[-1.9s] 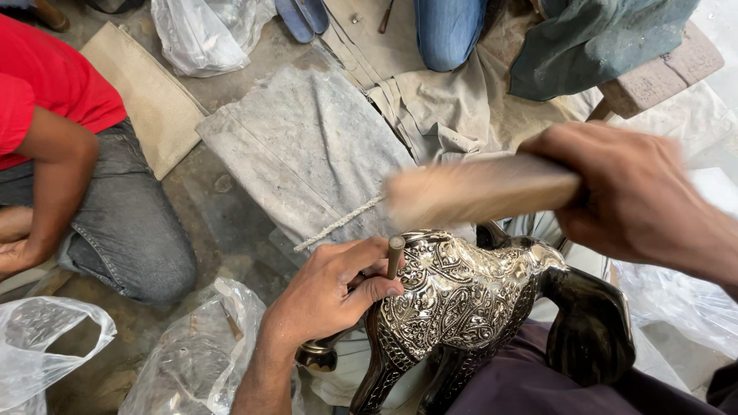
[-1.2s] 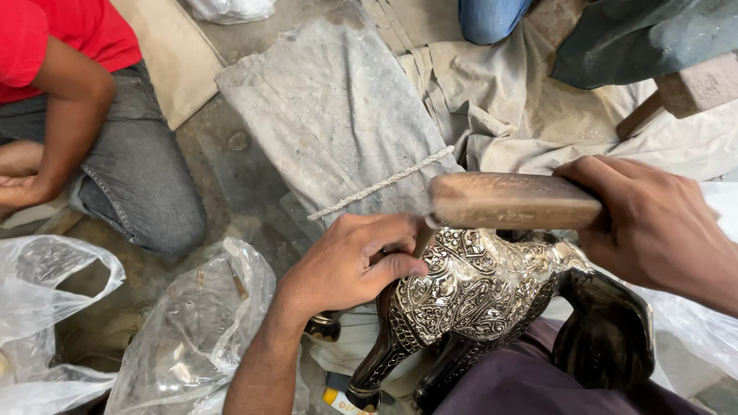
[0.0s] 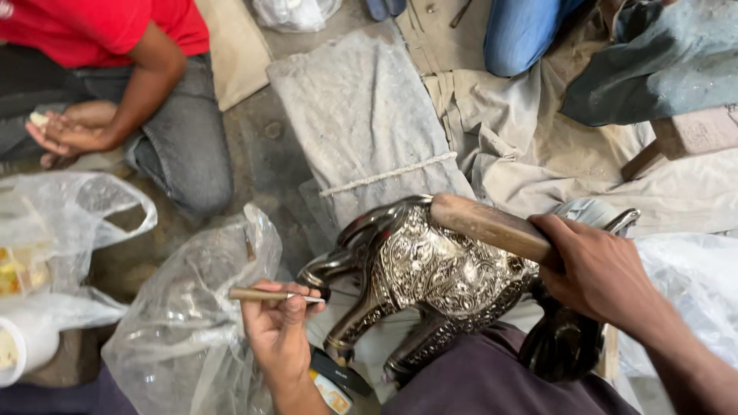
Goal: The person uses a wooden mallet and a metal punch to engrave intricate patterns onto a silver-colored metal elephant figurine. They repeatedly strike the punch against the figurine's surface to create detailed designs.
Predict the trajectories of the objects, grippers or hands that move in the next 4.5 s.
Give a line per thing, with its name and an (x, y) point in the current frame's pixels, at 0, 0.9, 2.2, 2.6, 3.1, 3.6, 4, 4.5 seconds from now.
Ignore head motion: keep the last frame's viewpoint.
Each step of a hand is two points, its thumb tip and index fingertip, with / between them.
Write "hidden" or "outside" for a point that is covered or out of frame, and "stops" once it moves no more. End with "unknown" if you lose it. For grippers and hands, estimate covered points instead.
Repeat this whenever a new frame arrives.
wooden mallet stick: (525, 240) (518, 242) (441, 86) (464, 83) (457, 83) (466, 99) (479, 104) (446, 101)
metal engraving punch: (274, 296) (319, 335) (344, 200) (342, 205) (346, 205) (342, 204) (341, 207) (344, 211)
left hand: (299, 297)/(281, 283) (335, 338)/(324, 323) (361, 212)/(346, 200) (360, 215)/(347, 197) (361, 217)/(343, 194) (362, 219)/(344, 199) (358, 221)/(341, 204) (361, 226)/(342, 202)
right hand: (548, 259)/(537, 218) (523, 271)/(530, 226) (429, 97)/(416, 94) (450, 98)/(434, 91) (447, 102)/(423, 93) (454, 100)/(426, 90) (449, 107)/(434, 101) (446, 116)/(431, 106)

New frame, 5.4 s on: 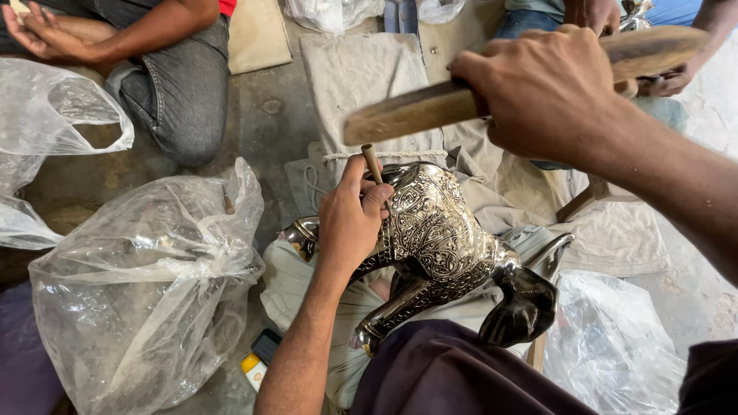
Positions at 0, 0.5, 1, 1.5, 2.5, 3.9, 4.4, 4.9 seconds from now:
wooden mallet stick: (525, 85) (496, 105) (514, 110) (500, 121) (544, 119) (538, 152) (526, 156) (512, 162)
metal engraving punch: (376, 173) (375, 176) (380, 180) (384, 186) (383, 191) (387, 205) (388, 203) (381, 206)
left hand: (393, 183)/(380, 166) (394, 189)/(376, 174) (397, 193)/(377, 176) (398, 197)/(382, 179) (402, 201)/(381, 189) (404, 212)/(385, 195) (403, 213)/(392, 202) (399, 213)/(384, 211)
right hand: (500, 93)/(489, 89) (501, 114)/(478, 91) (507, 118)/(479, 108) (501, 122)/(480, 105) (521, 121)/(501, 111) (524, 159)/(497, 133) (527, 165)/(508, 125) (530, 161)/(515, 140)

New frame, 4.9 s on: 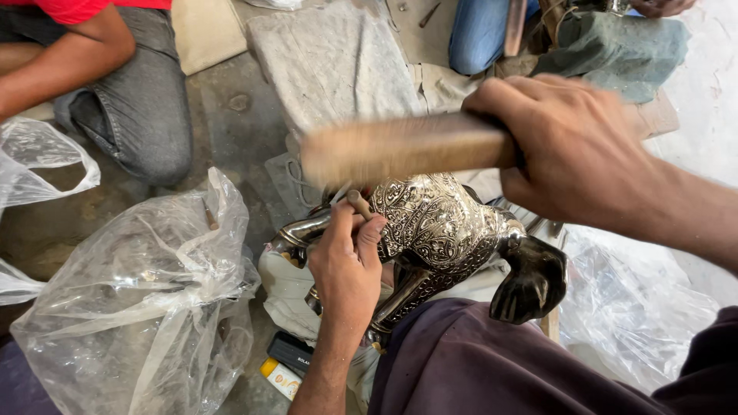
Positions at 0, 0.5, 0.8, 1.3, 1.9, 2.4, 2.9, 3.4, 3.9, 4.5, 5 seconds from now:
wooden mallet stick: (496, 141) (537, 140) (506, 145) (493, 143) (542, 160) (501, 161) (496, 179) (504, 182) (517, 188) (514, 195) (512, 222)
metal engraving punch: (362, 209) (369, 214) (368, 211) (374, 216) (373, 223) (373, 222) (369, 237) (372, 242) (380, 249) (379, 250) (376, 267)
left hand: (382, 213)/(366, 212) (385, 217)/(367, 204) (385, 220)/(368, 204) (386, 224)/(373, 209) (387, 228)/(370, 230) (387, 228)/(374, 219) (390, 234)/(374, 232) (390, 240)/(378, 229) (391, 246)/(384, 237) (383, 253)/(378, 234) (389, 272)/(376, 248)
right hand: (516, 137)/(496, 116) (507, 141)/(495, 120) (502, 149)/(483, 114) (508, 149)/(479, 126) (507, 157)/(486, 137) (516, 163)/(496, 135) (511, 170)/(488, 152) (511, 179)/(492, 157) (511, 187)/(495, 159) (516, 199)/(505, 164) (510, 208)/(506, 184)

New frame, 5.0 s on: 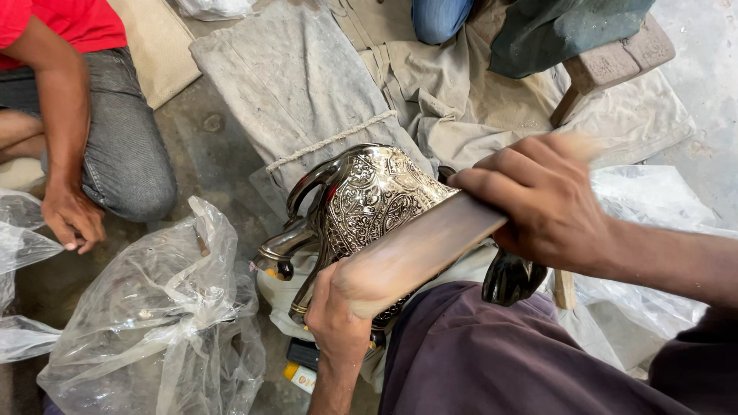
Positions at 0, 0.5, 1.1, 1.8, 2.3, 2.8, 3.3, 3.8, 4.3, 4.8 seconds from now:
wooden mallet stick: (473, 217) (494, 207) (495, 180) (483, 183) (490, 168) (482, 156) (475, 136) (494, 165) (467, 141) (477, 142)
metal engraving punch: (351, 280) (351, 296) (273, 326) (296, 236) (348, 216) (333, 220) (339, 214) (323, 217) (331, 212) (331, 220)
left hand: (367, 280)/(348, 261) (357, 272)/(350, 270) (294, 311)/(271, 312) (321, 243)/(302, 224) (347, 241)/(340, 207) (338, 236)/(333, 202) (338, 235)/(335, 199) (337, 227)/(328, 204) (337, 231)/(330, 202) (343, 230)/(330, 210)
right hand: (471, 200)/(458, 180) (474, 192)/(457, 182) (500, 179)/(493, 153) (491, 209)/(488, 162) (505, 169)/(466, 129) (486, 171)/(458, 125) (478, 166)/(453, 117) (513, 173)/(480, 130) (482, 163)/(439, 119) (483, 158)/(445, 109)

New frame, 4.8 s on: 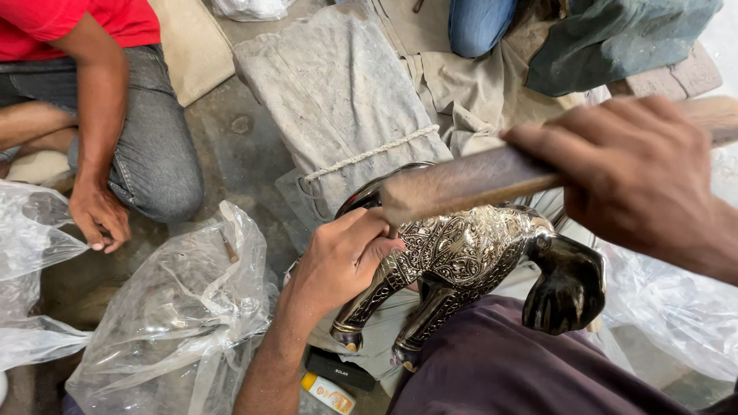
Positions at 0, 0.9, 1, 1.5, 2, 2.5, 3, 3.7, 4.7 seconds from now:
wooden mallet stick: (559, 159) (560, 160) (561, 134) (552, 187) (556, 190) (560, 196) (559, 157) (538, 142) (561, 132)
left hand: (404, 241)/(392, 220) (404, 246)/(400, 220) (402, 247)/(400, 214) (402, 247)/(400, 220) (401, 252)/(395, 238) (392, 241)/(388, 223) (403, 244)/(395, 213) (398, 242)/(395, 210) (404, 245)/(401, 215)
right hand: (561, 175)/(529, 122) (542, 173)/(525, 140) (540, 176)/(539, 140) (563, 192)/(532, 154) (546, 201)/(522, 156) (564, 199)/(539, 162) (552, 167)/(533, 132) (534, 163)/(529, 117) (549, 175)/(535, 136)

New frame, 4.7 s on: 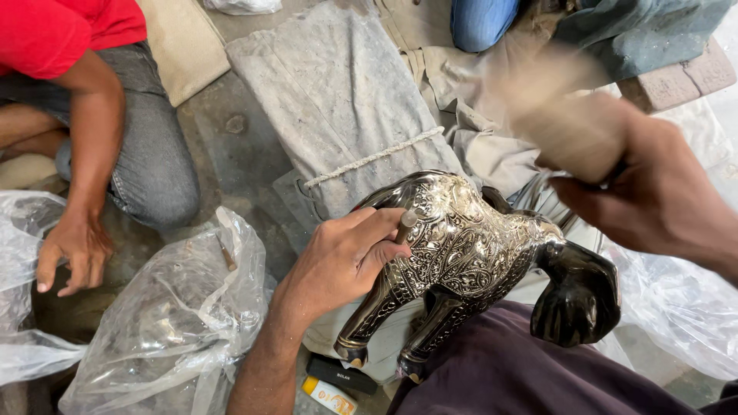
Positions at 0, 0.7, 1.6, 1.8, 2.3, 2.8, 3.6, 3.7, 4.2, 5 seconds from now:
wooden mallet stick: (577, 133) (546, 117) (524, 84) (536, 76) (550, 82) (534, 103) (569, 137) (556, 181) (519, 212) (541, 224)
metal engraving punch: (405, 227) (384, 214) (388, 212) (388, 211) (390, 209) (387, 208) (360, 219) (324, 255) (305, 367) (426, 292)
left hand: (408, 252)/(404, 220) (400, 238)/(392, 213) (401, 237)/(393, 210) (399, 239)/(391, 212) (401, 236)/(394, 204) (400, 237)/(392, 211) (374, 233)/(367, 214) (349, 256)/(341, 253) (331, 359)/(304, 356) (412, 304)/(415, 282)
right hand: (561, 178)/(549, 136) (564, 151)/(529, 105) (508, 139)/(497, 128) (511, 145)/(500, 114) (519, 140)/(522, 109) (531, 137)/(527, 109) (545, 137)/(551, 126) (542, 178)/(545, 158) (524, 245)/(530, 202) (548, 234)/(552, 194)

